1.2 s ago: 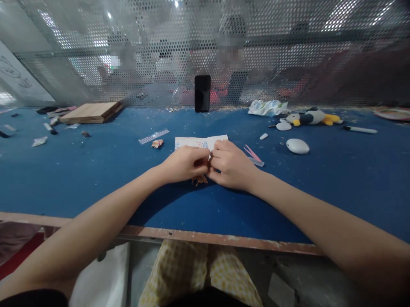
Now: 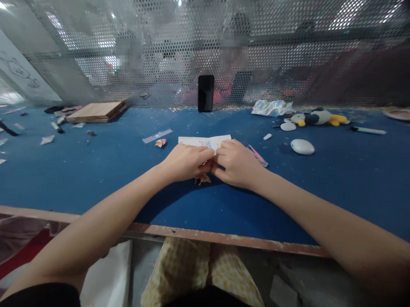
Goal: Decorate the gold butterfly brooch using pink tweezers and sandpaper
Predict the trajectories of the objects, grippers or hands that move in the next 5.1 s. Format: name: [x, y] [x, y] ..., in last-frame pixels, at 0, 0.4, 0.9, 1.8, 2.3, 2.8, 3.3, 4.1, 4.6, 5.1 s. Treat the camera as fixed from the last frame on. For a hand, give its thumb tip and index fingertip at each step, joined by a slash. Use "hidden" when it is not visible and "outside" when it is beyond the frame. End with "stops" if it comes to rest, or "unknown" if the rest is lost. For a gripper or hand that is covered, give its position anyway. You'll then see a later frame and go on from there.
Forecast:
gold butterfly brooch: [203, 179] [203, 179] [203, 179] [203, 179] [203, 179] [203, 179] [203, 179] [205, 179] [216, 184] [216, 184]
tiny pink decorative gem: hidden hidden hidden hidden [210, 162] [211, 159] hidden hidden [214, 163] [215, 152]
left hand: [207, 161]/[203, 163] [205, 169]/[201, 171] [208, 157]/[205, 162] [210, 168]/[210, 168] [208, 164]/[208, 165] [206, 158]/[206, 163] [197, 153]/[194, 163] [201, 184]/[208, 177] [212, 164]/[212, 167] [214, 152]/[216, 155]
right hand: [212, 164]/[217, 168] [209, 168]/[216, 174] [216, 157]/[215, 158] [217, 157]/[215, 161] [214, 163]/[210, 163] [216, 160]/[214, 164] [223, 176]/[221, 178] [220, 170]/[220, 172] [216, 163]/[216, 163] [218, 153]/[213, 155]

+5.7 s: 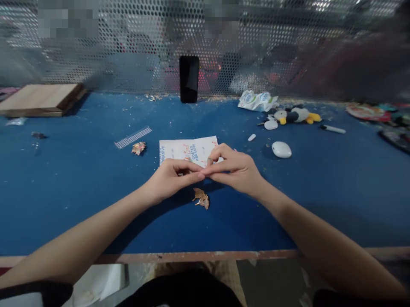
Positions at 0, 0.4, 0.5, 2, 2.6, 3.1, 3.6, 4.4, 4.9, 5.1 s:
tiny pink decorative gem: hidden hidden hidden [201, 190] [199, 194] [203, 199] stops
left hand: [206, 176]/[206, 175] [205, 182]/[202, 179] [204, 182]/[200, 179] [184, 178]/[193, 182] [189, 190]/[195, 189] stops
right hand: [207, 173]/[201, 176] [207, 179]/[200, 182] [205, 179]/[199, 179] [205, 190]/[206, 192] [203, 193]/[202, 197] [207, 198]/[205, 202] [206, 196]/[203, 200] [206, 197]/[201, 204] stops

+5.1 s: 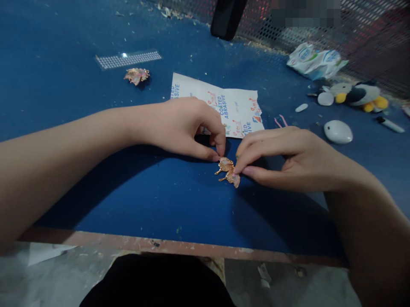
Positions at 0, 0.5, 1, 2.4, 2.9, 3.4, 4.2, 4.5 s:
left hand: [216, 159]/[222, 161] [215, 159]/[221, 160] [216, 159]/[222, 160] [216, 160]/[225, 158] [219, 155]/[224, 157] [212, 100]/[210, 108] [207, 117]/[216, 128] [209, 115]/[214, 125]
right hand: [244, 172]/[236, 180] [238, 178]/[233, 180] [240, 168]/[236, 173] [245, 152]/[246, 156] [250, 141]/[254, 142] [259, 120]/[247, 120] [257, 121]/[240, 128] [255, 125]/[241, 134]

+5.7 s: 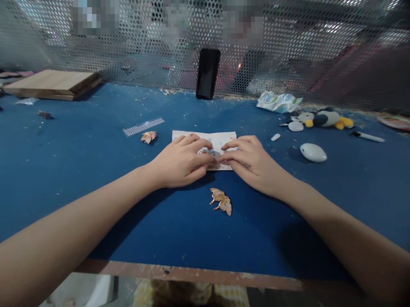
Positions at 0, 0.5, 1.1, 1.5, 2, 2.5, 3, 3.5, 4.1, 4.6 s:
left hand: [207, 163]/[210, 163] [206, 162]/[211, 161] [199, 153]/[205, 156] [200, 158]/[207, 167] [202, 162]/[206, 170] [203, 160]/[207, 166] [207, 167]/[208, 172] [206, 167]/[214, 169] [222, 162]/[219, 168] [219, 161]/[219, 165]
right hand: [230, 159]/[219, 163] [230, 158]/[221, 161] [231, 161]/[223, 168] [228, 167]/[217, 171] [230, 164]/[220, 170] [226, 166]/[216, 168] [222, 168]/[219, 172] [223, 165]/[222, 169] [227, 161]/[223, 162] [227, 161]/[227, 165]

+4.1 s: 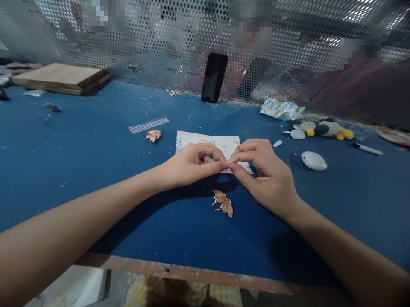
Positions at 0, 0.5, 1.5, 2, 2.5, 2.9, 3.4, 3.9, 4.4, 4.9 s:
tiny pink decorative gem: [227, 165] [228, 164] hidden hidden [228, 162] [230, 164] [230, 169] [233, 206] [234, 210] [232, 210]
left hand: [227, 164]/[223, 171] [224, 163]/[224, 167] [210, 164]/[210, 165] [223, 161]/[228, 161] [226, 161]/[224, 162] [228, 164]/[226, 163] [229, 169]/[229, 167] [214, 207]/[219, 193] [218, 205]/[217, 198] [216, 203]/[216, 199]
right hand: [232, 164]/[228, 165] [231, 164]/[231, 168] [231, 160]/[231, 165] [226, 163]/[223, 167] [230, 163]/[230, 166] [232, 165]/[231, 166] [232, 169]/[232, 174] [238, 209]/[237, 211] [239, 210]/[237, 215] [235, 210]/[235, 215]

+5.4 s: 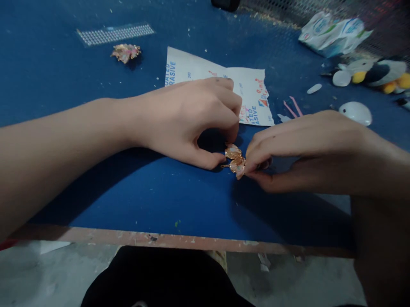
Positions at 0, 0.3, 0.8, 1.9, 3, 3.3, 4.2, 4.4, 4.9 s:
gold butterfly brooch: [235, 160] [235, 160] [235, 160] [235, 157] [231, 151] [230, 152] stops
tiny pink decorative gem: [245, 171] [244, 171] [244, 170] hidden [242, 157] [242, 157] hidden hidden [241, 157]
left hand: [225, 164]/[225, 158] [224, 166]/[226, 158] [232, 171]/[227, 159] [232, 167]/[235, 156] [232, 169]/[225, 149] stops
right hand: [249, 172]/[249, 182] [251, 170]/[252, 180] [250, 169]/[251, 176] [269, 148]/[269, 160] [245, 170]/[242, 170] [242, 170]/[242, 170] [242, 167]/[242, 168] [243, 164]/[241, 168] [242, 171]/[241, 168]

